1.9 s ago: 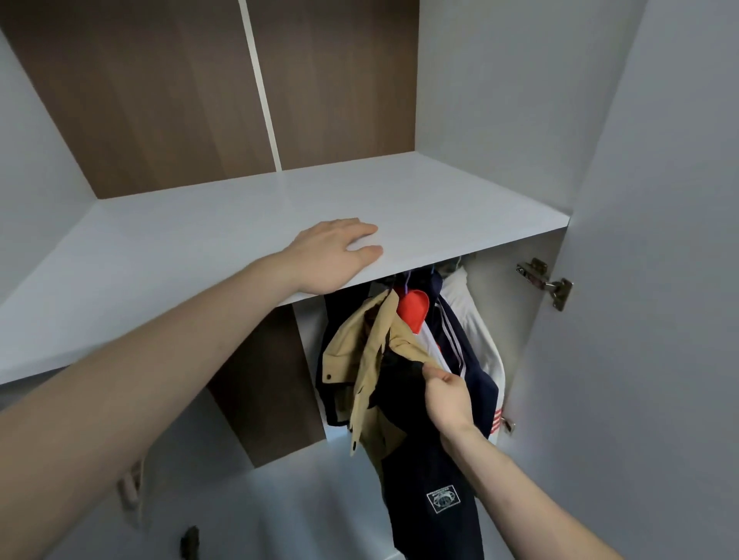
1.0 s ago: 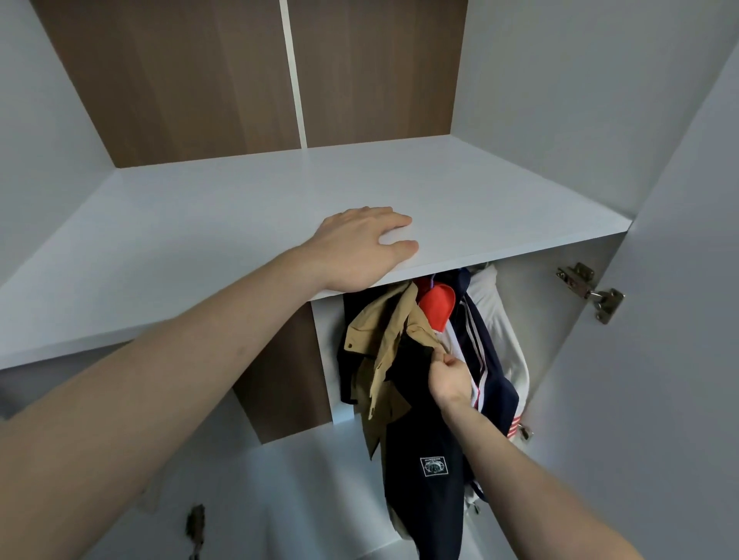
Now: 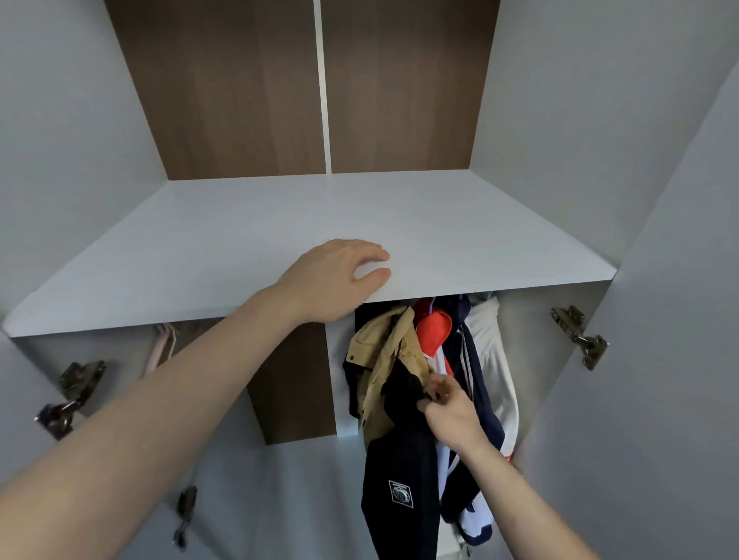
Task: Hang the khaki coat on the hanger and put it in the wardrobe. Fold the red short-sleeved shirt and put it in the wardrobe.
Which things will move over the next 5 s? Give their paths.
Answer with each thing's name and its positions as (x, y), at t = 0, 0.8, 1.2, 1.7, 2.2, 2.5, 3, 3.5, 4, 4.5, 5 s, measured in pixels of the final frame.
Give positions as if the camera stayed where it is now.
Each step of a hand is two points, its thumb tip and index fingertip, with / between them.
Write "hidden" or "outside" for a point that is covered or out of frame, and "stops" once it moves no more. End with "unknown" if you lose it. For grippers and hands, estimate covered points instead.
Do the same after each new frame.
khaki and black coat: (395, 410) (410, 412) (410, 412) hidden hidden hidden hidden hidden hidden hidden hidden
left hand: (385, 271)/(388, 252) (486, 499)/(517, 470) outside unknown
right hand: (421, 406)/(424, 380) outside/(613, 521) outside unknown

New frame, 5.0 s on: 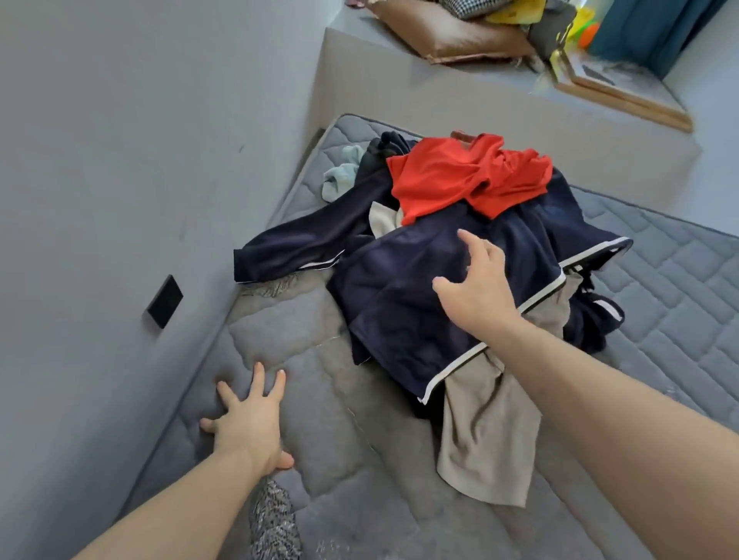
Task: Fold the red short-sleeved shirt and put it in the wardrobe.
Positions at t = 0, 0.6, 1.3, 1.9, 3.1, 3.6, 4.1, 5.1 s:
red short-sleeved polo shirt: (468, 176) (473, 169) (400, 420) hidden hidden hidden hidden hidden
left hand: (295, 456)/(282, 366) (293, 456)/(281, 363) outside/(230, 510) unknown
right hand: (439, 277)/(461, 230) (423, 180)/(429, 164) outside unknown

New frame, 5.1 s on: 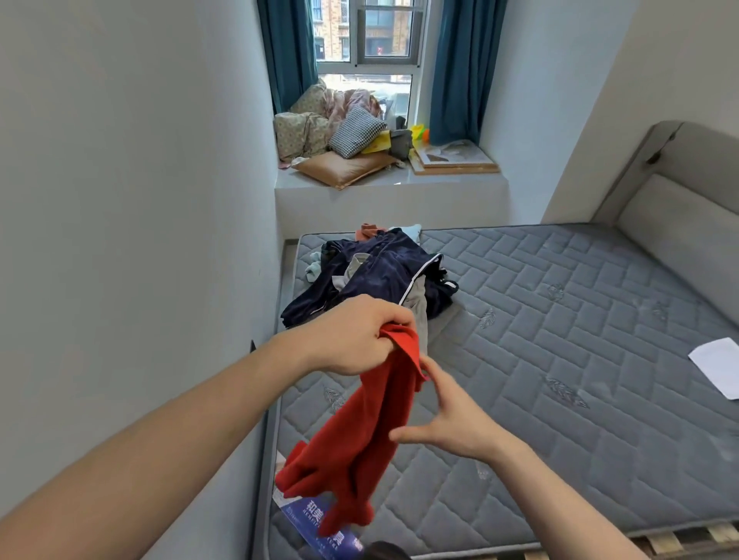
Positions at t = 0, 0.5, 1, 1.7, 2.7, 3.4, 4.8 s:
red short-sleeved polo shirt: (360, 433) (365, 393) (418, 402) (474, 252) (446, 440) (437, 447) (441, 450)
left hand: (389, 339)/(407, 347) (335, 293)/(352, 300) (359, 328)/(362, 336) (379, 169)/(381, 185) (408, 517)/(403, 519) (372, 429)/(367, 428) (405, 510)/(390, 508)
right hand: (391, 437)/(407, 351) (410, 397)/(412, 384) (484, 377)/(512, 389) (543, 213)/(550, 223) (514, 507)/(518, 510) (474, 403)/(482, 406) (504, 524)/(523, 519)

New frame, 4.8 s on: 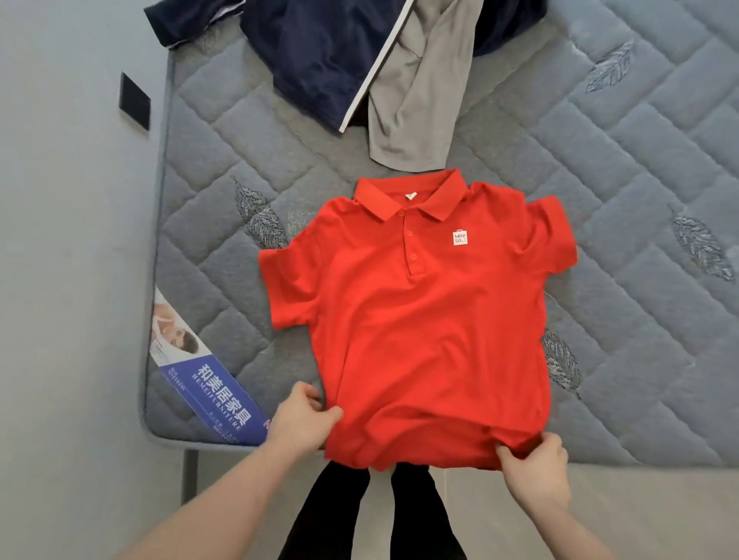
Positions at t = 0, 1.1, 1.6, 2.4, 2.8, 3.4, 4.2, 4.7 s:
red short-sleeved polo shirt: (427, 323) (525, 317) (517, 316) (489, 319) (493, 324) (500, 325) (486, 296) (471, 319)
left hand: (341, 410)/(320, 400) (511, 197)/(505, 211) (545, 264)/(554, 245) (458, 431)/(449, 420) (557, 453)/(555, 426) (442, 304)/(430, 270) (415, 297)/(398, 241) (393, 303)/(386, 254)
right hand: (496, 449)/(530, 444) (571, 345)/(580, 325) (583, 358)/(589, 338) (530, 463)/(498, 403) (562, 486)/(543, 472) (557, 282)/(586, 271) (493, 235)/(493, 218) (470, 295)/(464, 266)

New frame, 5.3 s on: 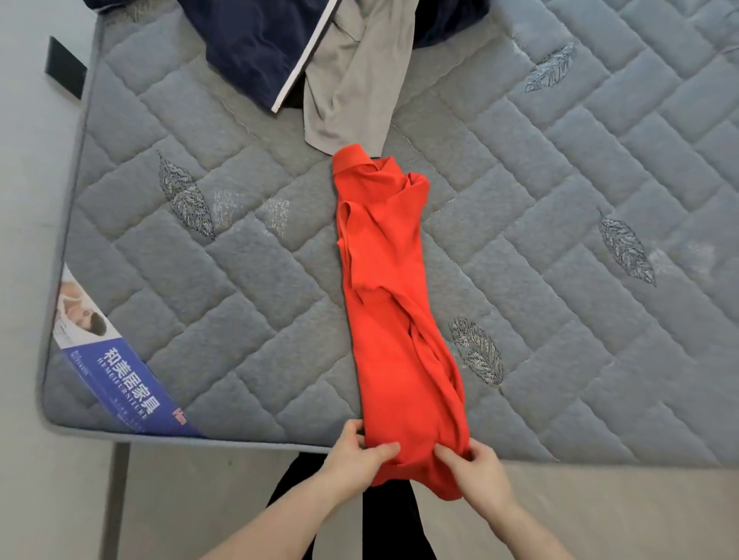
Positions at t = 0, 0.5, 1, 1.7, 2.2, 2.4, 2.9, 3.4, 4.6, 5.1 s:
red short-sleeved polo shirt: (398, 323) (395, 330) (394, 284) (387, 333) (387, 347) (387, 320) (382, 306) (375, 309) hidden hidden
left hand: (398, 446)/(380, 431) (383, 422)/(368, 398) (341, 307)/(334, 318) (371, 401)/(370, 401) (359, 372)/(362, 372) (351, 289)/(348, 311) (363, 280)/(324, 242) (398, 279)/(368, 253) unknown
right hand: (435, 453)/(436, 459) (439, 421)/(453, 400) (448, 311)/(463, 317) (415, 402)/(419, 398) (436, 369)/(433, 379) (454, 278)/(435, 306) (425, 299)/(443, 282) (385, 335)/(401, 339) unknown

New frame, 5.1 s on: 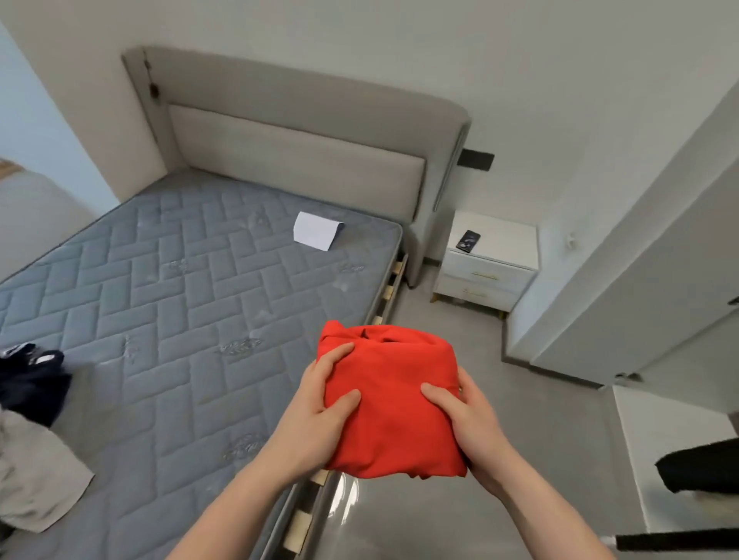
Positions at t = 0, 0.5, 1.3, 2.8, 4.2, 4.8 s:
red short-sleeved polo shirt: (393, 402) (497, 315) (695, 200) outside outside outside
left hand: (357, 390)/(359, 342) (465, 299)/(471, 258) (669, 180)/(696, 151) outside outside outside
right hand: (421, 386)/(426, 363) (523, 302)/(523, 286) (727, 203)/(737, 199) outside outside outside

